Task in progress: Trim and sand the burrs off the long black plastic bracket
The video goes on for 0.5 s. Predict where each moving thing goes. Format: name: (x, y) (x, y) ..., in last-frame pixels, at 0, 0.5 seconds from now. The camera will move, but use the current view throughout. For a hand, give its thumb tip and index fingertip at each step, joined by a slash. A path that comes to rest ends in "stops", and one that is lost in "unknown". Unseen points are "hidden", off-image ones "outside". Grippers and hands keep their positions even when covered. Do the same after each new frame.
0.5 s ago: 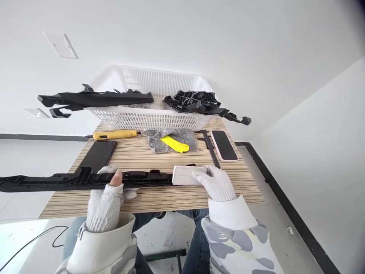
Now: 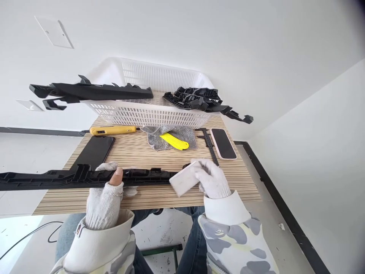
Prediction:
right hand: (194, 166)/(193, 162) (186, 174)/(188, 154)

